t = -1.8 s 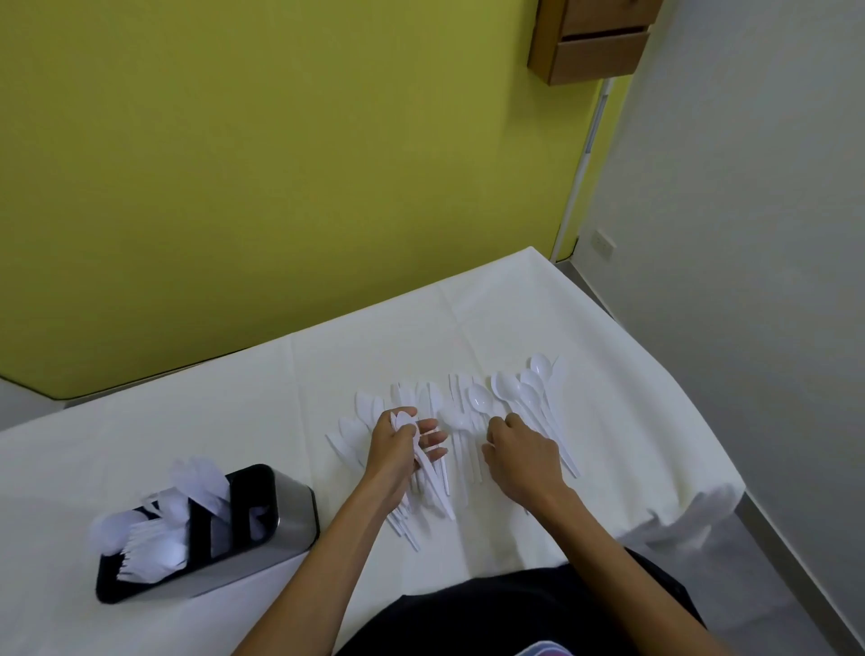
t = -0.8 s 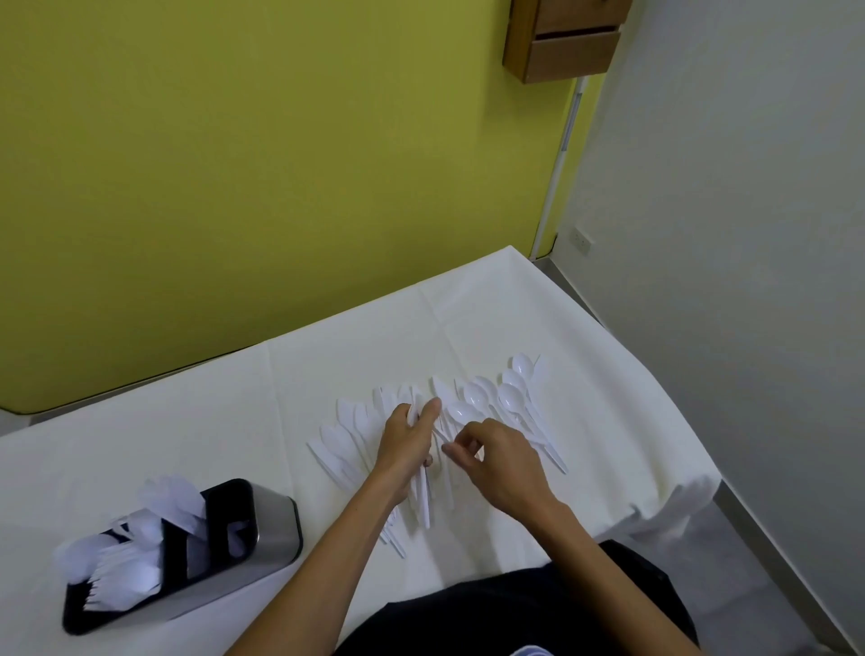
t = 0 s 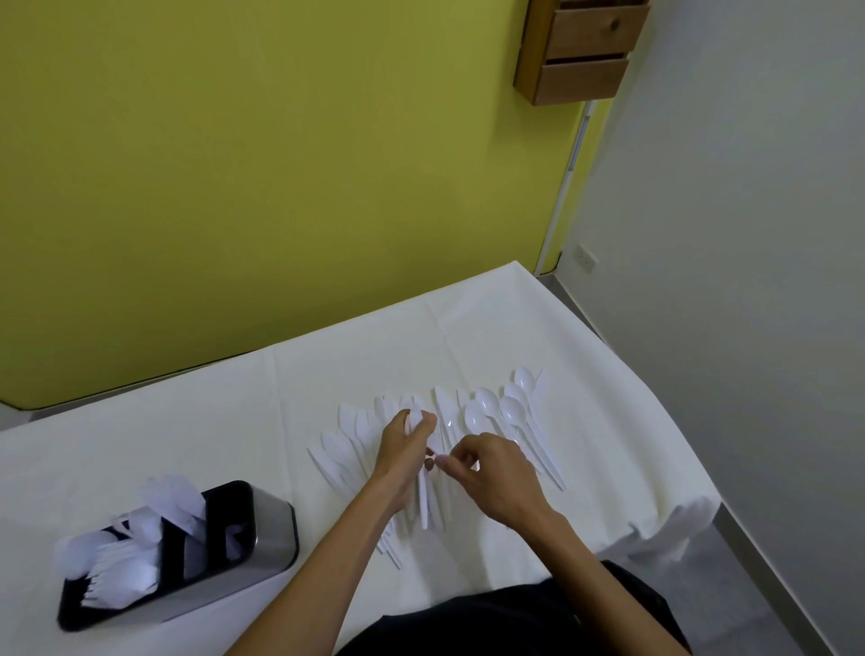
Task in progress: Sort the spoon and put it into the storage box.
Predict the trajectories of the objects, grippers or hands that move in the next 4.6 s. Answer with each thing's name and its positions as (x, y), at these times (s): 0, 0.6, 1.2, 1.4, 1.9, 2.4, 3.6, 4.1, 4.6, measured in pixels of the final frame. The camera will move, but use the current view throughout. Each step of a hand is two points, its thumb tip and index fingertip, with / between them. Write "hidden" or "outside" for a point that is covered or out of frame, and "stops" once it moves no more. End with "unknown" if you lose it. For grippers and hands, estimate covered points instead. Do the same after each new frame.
bunch of white plastic spoons: (420, 467) (419, 474) (416, 468) (419, 440) (328, 436) outside (68, 581) stops
left hand: (431, 414)/(431, 422) (440, 406)/(417, 406) (416, 411)/(418, 422) (392, 378)/(400, 402) (283, 374)/(294, 406) outside (291, 462)/(282, 424) (445, 504)/(442, 458) (452, 433)/(434, 419)
right hand: (442, 451)/(454, 467) (450, 450)/(446, 462) (515, 441)/(520, 430) (494, 418)/(491, 430) (373, 439)/(363, 429) (180, 551)/(199, 497) (348, 489)/(348, 451) (521, 475)/(524, 446) (493, 477)/(493, 483)

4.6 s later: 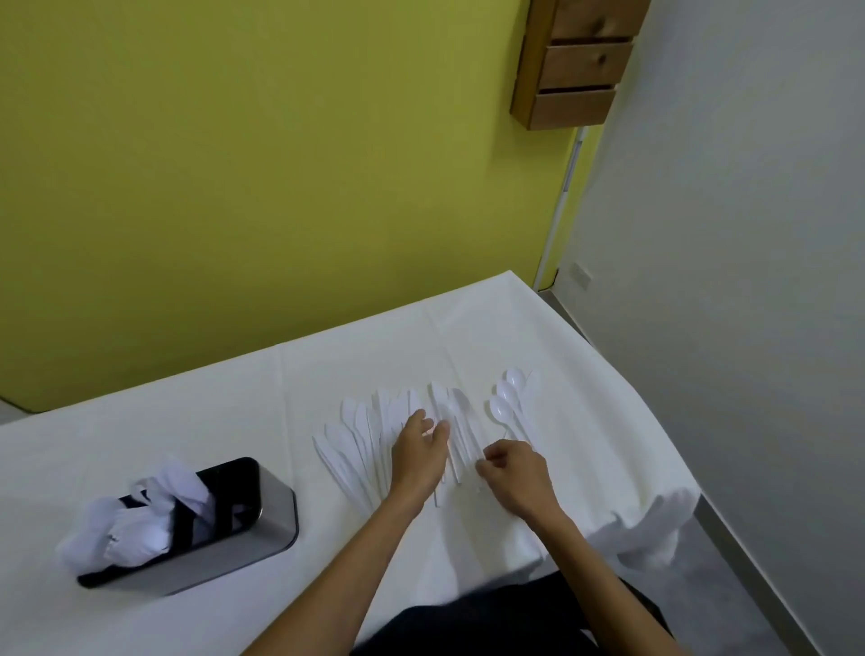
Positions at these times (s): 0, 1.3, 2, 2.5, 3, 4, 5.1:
bunch of white plastic spoons: (514, 417) (427, 444) (438, 456) (387, 456) (414, 463) outside (34, 532)
left hand: (445, 420)/(429, 410) (420, 396)/(434, 401) (445, 401)/(436, 404) (373, 419)/(383, 415) (431, 396)/(410, 401) outside outside
right hand: (483, 463)/(483, 469) (491, 420)/(505, 417) (457, 442)/(473, 437) (483, 455)/(494, 462) (452, 478)/(463, 482) (213, 489)/(230, 459) (217, 490)/(226, 463)

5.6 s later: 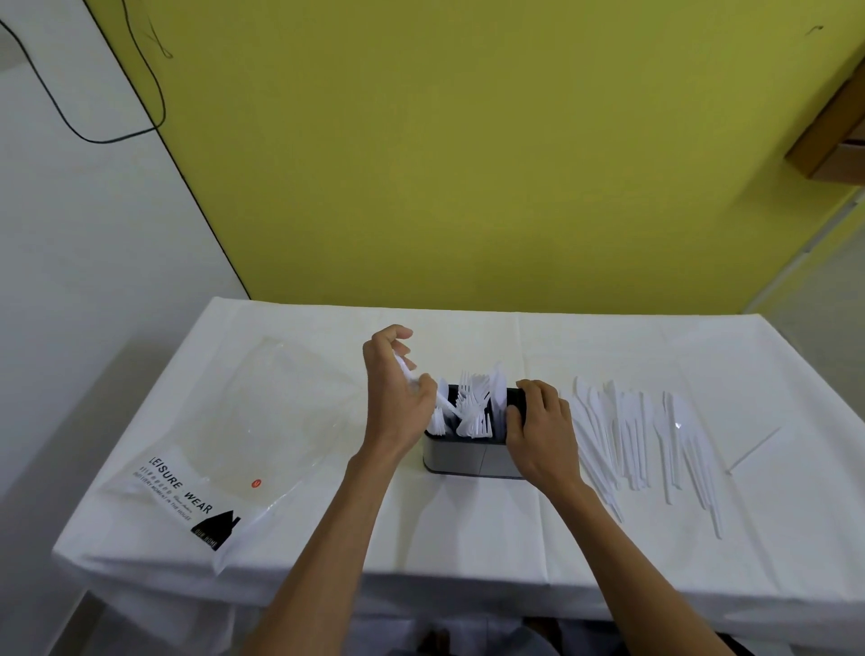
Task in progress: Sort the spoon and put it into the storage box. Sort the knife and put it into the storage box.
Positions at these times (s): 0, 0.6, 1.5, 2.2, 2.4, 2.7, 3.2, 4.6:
bunch of white plastic spoons: (423, 387) (436, 381) (432, 382) (437, 395) (438, 399) stops
bunch of white plastic knives: (596, 440) (596, 440) (596, 440) (596, 440) (596, 440) (596, 440) (596, 440) (573, 449)
left hand: (418, 379)/(411, 336) (410, 370)/(424, 316) (427, 369)/(444, 342) (444, 386)/(443, 353) (452, 375)/(435, 349) (547, 387)/(554, 375) (606, 460)/(618, 456) (590, 412)/(579, 427)
right hand: (516, 408)/(519, 390) (517, 408)/(519, 390) (517, 408)/(520, 390) (515, 408)/(517, 391) (515, 407)/(517, 392) (563, 407)/(553, 396) (585, 473)/(596, 463) (664, 460)/(673, 460)

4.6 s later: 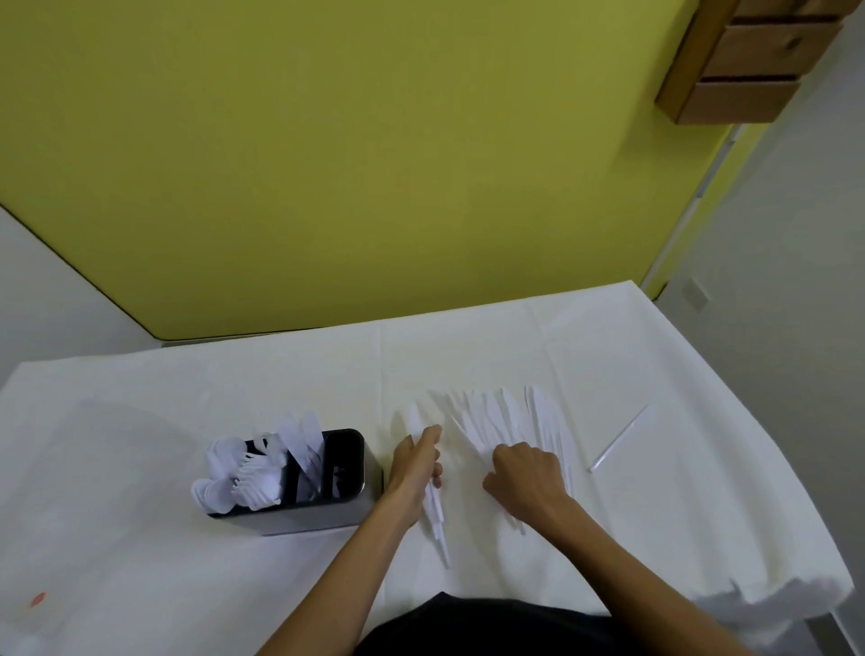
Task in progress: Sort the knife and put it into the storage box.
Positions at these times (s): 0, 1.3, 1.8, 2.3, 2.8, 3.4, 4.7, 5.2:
bunch of white plastic knives: (428, 473) (416, 471) (424, 368) (461, 346) (481, 346) (442, 363) (312, 446) (306, 448)
left hand: (437, 432)/(435, 446) (439, 412)/(428, 446) (423, 340)/(434, 347) (475, 310)/(472, 323) (514, 312)/(503, 324) (465, 322)/(461, 351) (326, 424)/(292, 416) (339, 403)/(347, 388)
right hand: (510, 476)/(512, 479) (467, 476)/(483, 484) (523, 391)/(507, 412) (516, 379)/(477, 377) (511, 382)/(472, 372) (527, 347)/(499, 346) (342, 458)/(328, 422) (405, 450)/(398, 419)

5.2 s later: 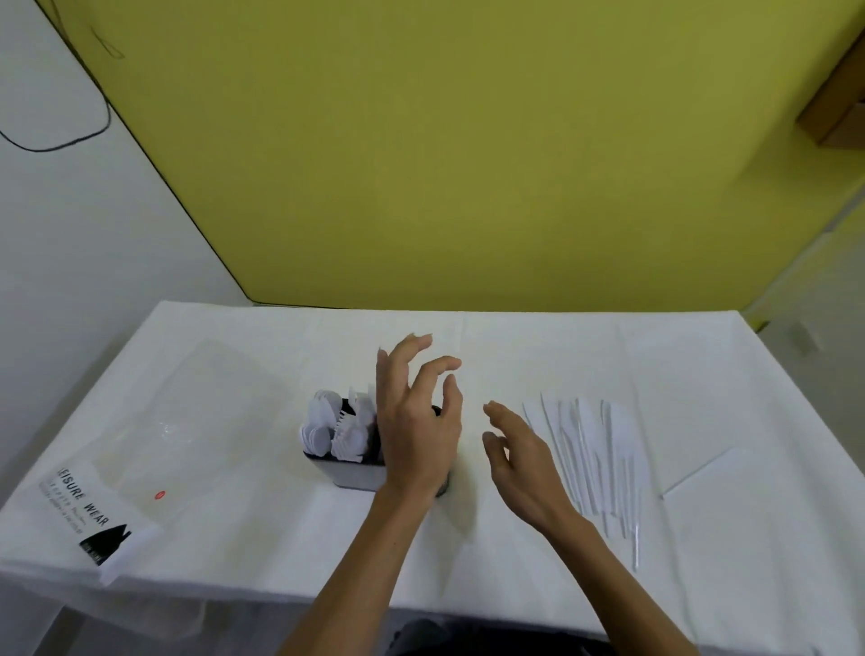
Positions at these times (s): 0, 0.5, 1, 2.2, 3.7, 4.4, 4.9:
bunch of white plastic knives: (570, 456) (568, 439) (544, 441) (519, 361) (400, 393) (394, 404) (391, 411)
left hand: (443, 377)/(453, 365) (528, 450)/(525, 441) (558, 414)/(556, 429) (525, 314)/(531, 360) (420, 370)/(392, 346) (420, 387)/(399, 366) (537, 427)/(538, 407)
right hand: (488, 435)/(484, 405) (569, 477)/(592, 476) (566, 476)/(557, 451) (590, 384)/(573, 369) (446, 438)/(434, 399) (443, 434)/(429, 398) (573, 454)/(586, 430)

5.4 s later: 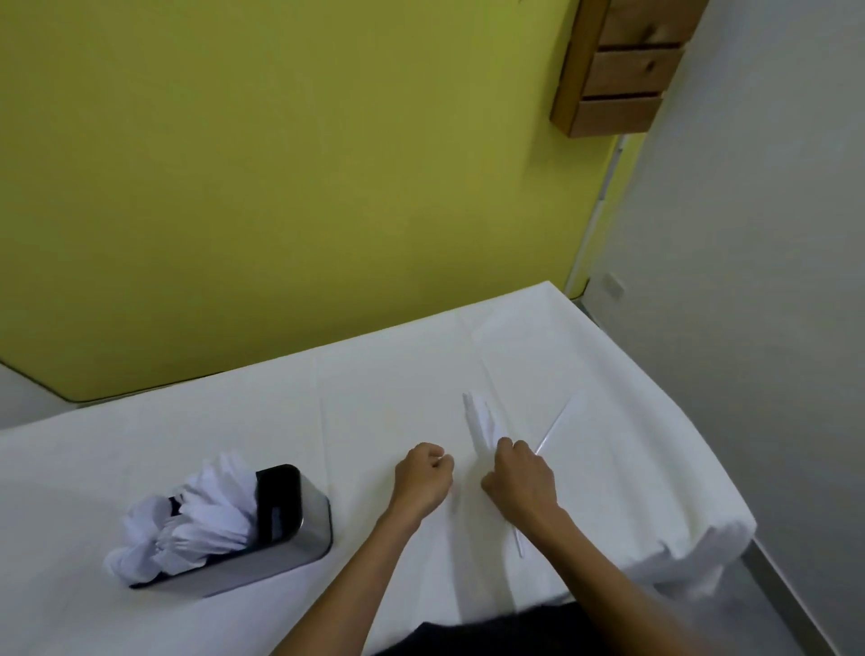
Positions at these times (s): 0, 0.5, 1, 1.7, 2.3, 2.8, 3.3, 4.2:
bunch of white plastic knives: (489, 440) (464, 453) (452, 444) (427, 449) (435, 444) (407, 386) (401, 402) (272, 443)
single white plastic knife: (554, 425) (554, 425) (554, 425) (561, 415) (456, 427) (409, 384) (403, 401) (287, 438)
left hand: (448, 458)/(449, 463) (463, 424)/(459, 456) (471, 437)/(457, 453) (421, 429)/(434, 431) (450, 389)/(439, 413) (404, 356)/(410, 357) (411, 359)/(425, 382) (246, 396)/(262, 439)
right hand: (502, 475)/(504, 472) (485, 487)/(501, 479) (483, 485)/(492, 488) (518, 445)/(531, 450) (480, 461)/(488, 480) (508, 411)/(486, 424) (477, 416)/(453, 425) (344, 453)/(329, 458)

